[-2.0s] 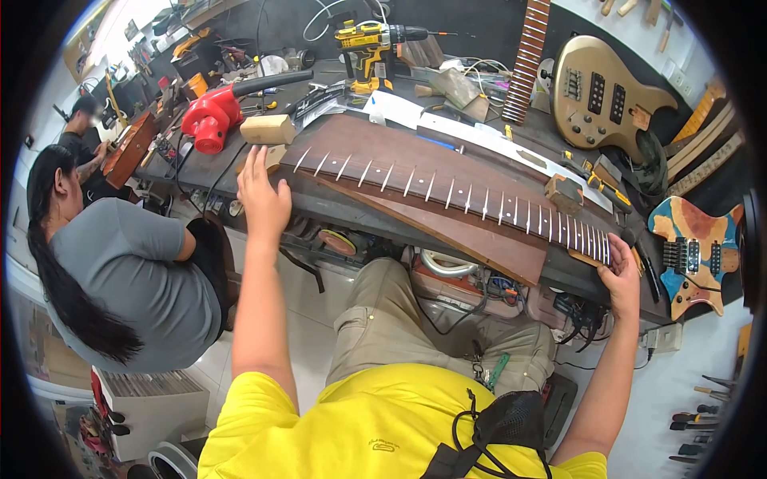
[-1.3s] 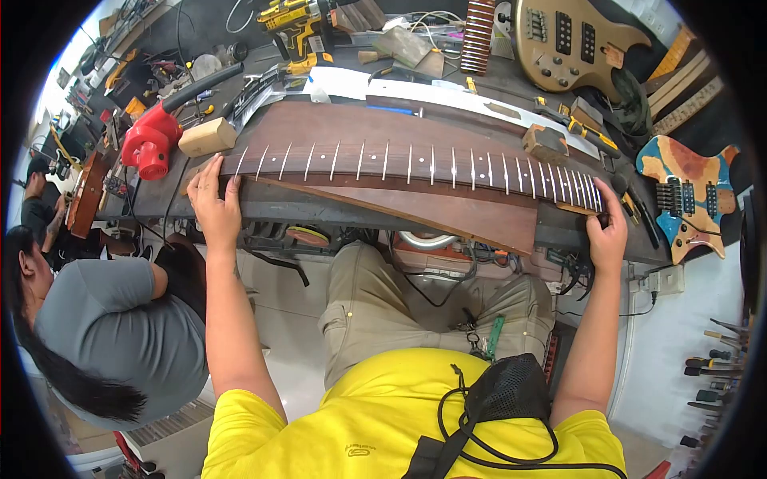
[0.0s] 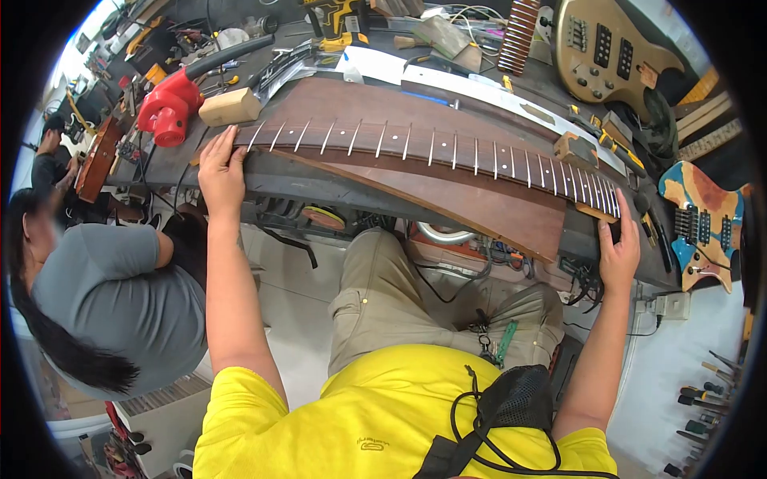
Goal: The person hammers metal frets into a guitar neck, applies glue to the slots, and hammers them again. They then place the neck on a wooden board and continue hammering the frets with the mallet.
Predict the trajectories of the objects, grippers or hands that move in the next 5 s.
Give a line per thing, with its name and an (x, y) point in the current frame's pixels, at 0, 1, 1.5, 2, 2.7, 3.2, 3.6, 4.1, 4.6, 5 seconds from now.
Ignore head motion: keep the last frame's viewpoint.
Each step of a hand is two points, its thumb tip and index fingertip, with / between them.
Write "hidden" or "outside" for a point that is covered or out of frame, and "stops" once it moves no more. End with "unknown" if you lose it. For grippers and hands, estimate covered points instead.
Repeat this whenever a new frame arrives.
fretted guitar neck: (431, 148) (444, 154) (446, 153) (489, 163) (467, 158) stops
black mallet: (654, 230) (654, 230) (654, 230) (654, 230) (654, 230) (654, 230) (653, 219) (670, 224) (663, 227) (663, 225)
blue-handled metal fret tool: (431, 99) (431, 99) (431, 99) (431, 99) (431, 99) (431, 99) (431, 99) (447, 103) (449, 80) (459, 76)
left hand: (242, 145)/(236, 123) (253, 150)/(246, 127) (251, 151)/(247, 128) (245, 157)/(240, 131) (240, 161)/(233, 131) (222, 173)/(215, 135) (303, 91)/(313, 77) (433, 94)/(434, 92) (446, 81)/(452, 75) (456, 82)/(457, 77)
right hand: (602, 219)/(618, 190) (610, 224)/(627, 192) (610, 224)/(629, 193) (614, 224)/(628, 195) (625, 228)/(643, 201) (668, 191)/(667, 173) (662, 247)/(669, 235) stops

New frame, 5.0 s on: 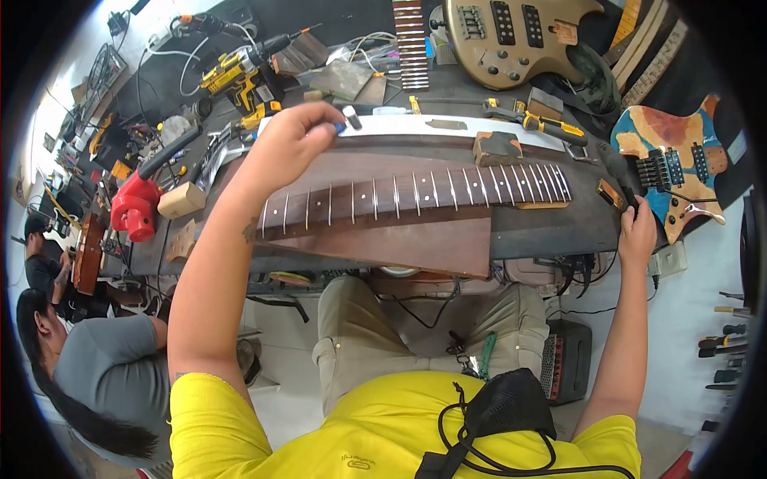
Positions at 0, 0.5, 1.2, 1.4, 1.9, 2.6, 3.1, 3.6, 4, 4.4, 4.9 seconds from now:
black mallet: (623, 186) (666, 143) (300, 166) (297, 164) (303, 173) (308, 160) (299, 140) (315, 149) (305, 128) (349, 128) (425, 99)
blue-handled metal fret tool: (342, 125) (333, 161) (328, 185) (318, 190) hidden hidden hidden (344, 171) (346, 172) (328, 159) (315, 124)
left hand: (334, 134)/(340, 126) (328, 169)/(333, 153) (313, 195)/(323, 176) (303, 201)/(311, 194) (302, 204)/(309, 201) (308, 204)/(315, 199) (304, 207)/(312, 203) (322, 192)/(330, 175) (323, 194)/(328, 182) (317, 181)/(317, 170) (310, 146)/(305, 138)
right hand: (630, 204)/(636, 195) (659, 139)/(652, 121) (402, 164)/(398, 93) (394, 161)/(387, 96) (386, 175)/(386, 116) (393, 168)/(386, 110) (386, 153)/(390, 85) (395, 165)/(393, 102) (387, 145)/(393, 79) (421, 153)/(422, 96) (468, 115)/(454, 87)

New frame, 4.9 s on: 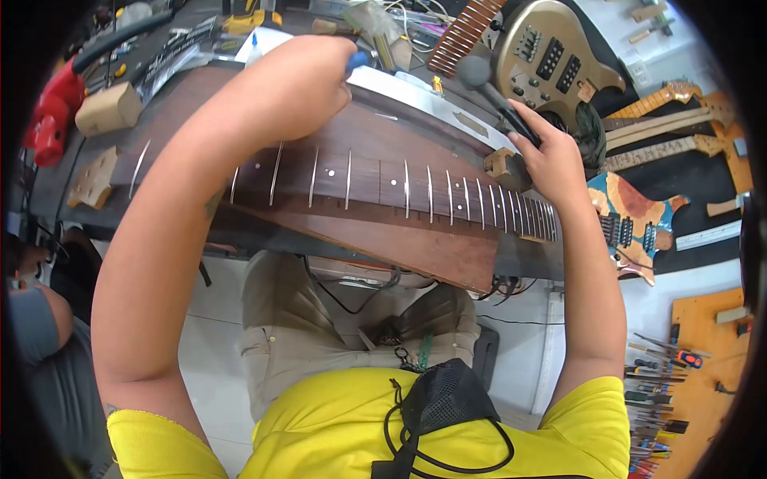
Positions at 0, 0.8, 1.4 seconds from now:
black mallet: (497, 102) (474, 107) (474, 107)
blue-handled metal fret tool: (360, 60) (418, 66) (345, 92)
left hand: (343, 83)/(339, 71) (383, 91)/(381, 81) (386, 154)/(336, 142)
right hand: (514, 132)/(512, 101) (520, 120)/(528, 91) (386, 203)/(389, 120)

